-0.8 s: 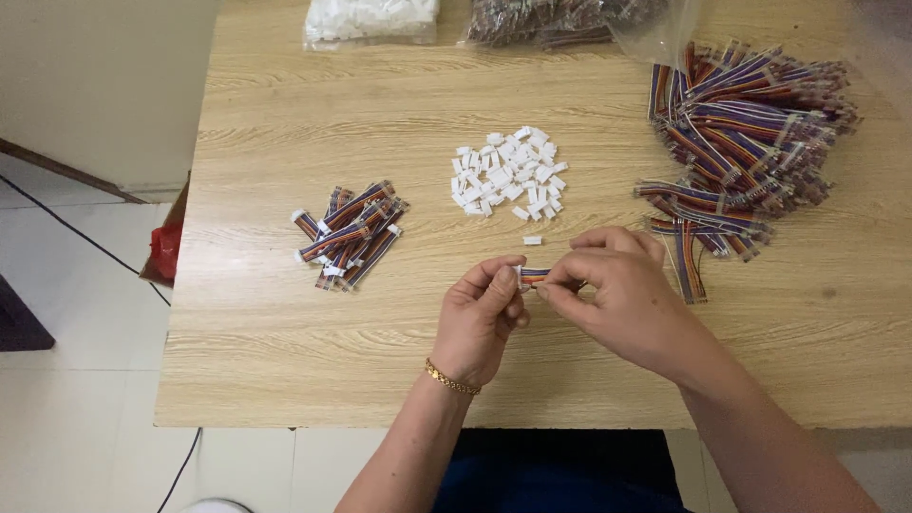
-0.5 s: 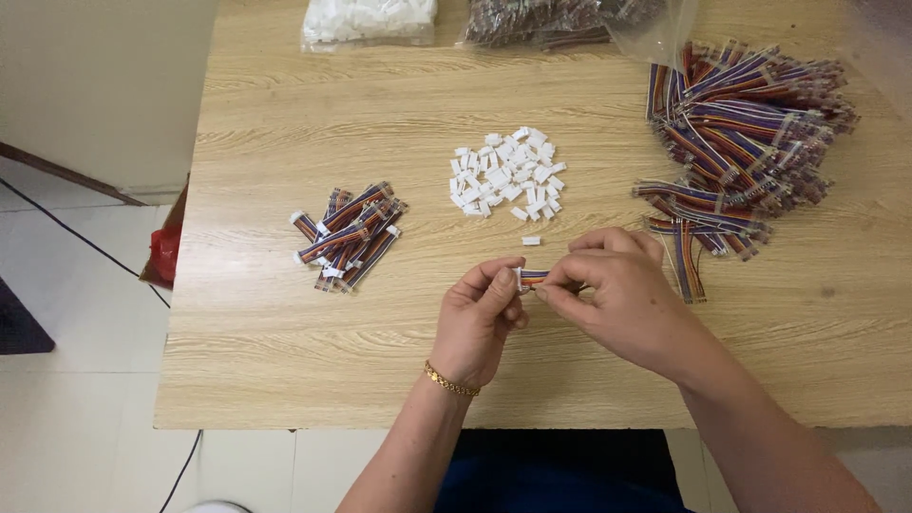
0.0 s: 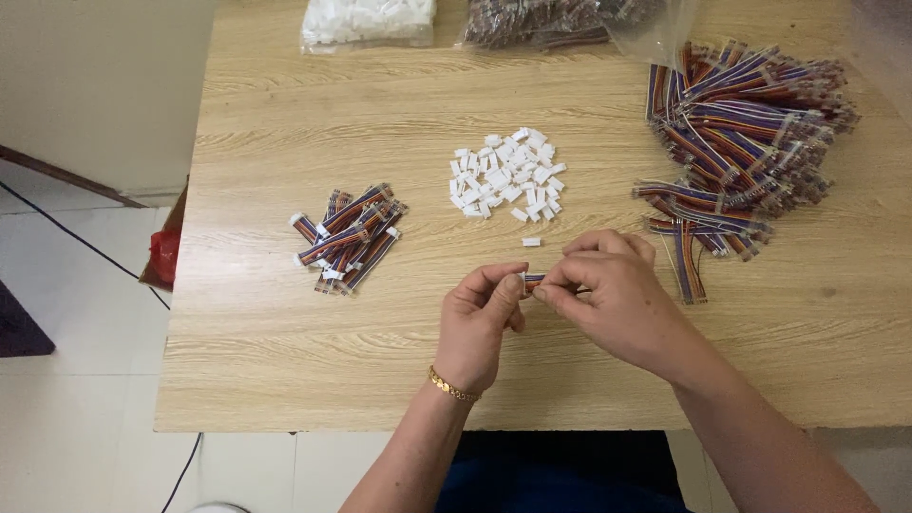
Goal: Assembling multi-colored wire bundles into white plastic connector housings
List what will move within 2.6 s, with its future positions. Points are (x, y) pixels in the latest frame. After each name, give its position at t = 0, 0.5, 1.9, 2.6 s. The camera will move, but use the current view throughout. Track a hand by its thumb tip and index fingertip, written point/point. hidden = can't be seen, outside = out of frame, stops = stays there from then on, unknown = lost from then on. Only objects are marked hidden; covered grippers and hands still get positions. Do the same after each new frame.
multi-colored wire bundle: (688, 264) (688, 264) (697, 267) (726, 215)
left hand: (517, 276)/(524, 266) (519, 269)/(523, 259) (410, 312)/(395, 282) (533, 334)/(533, 308)
right hand: (544, 292)/(550, 300) (540, 289)/(547, 298) (683, 283)/(699, 300) (715, 219)/(734, 279)

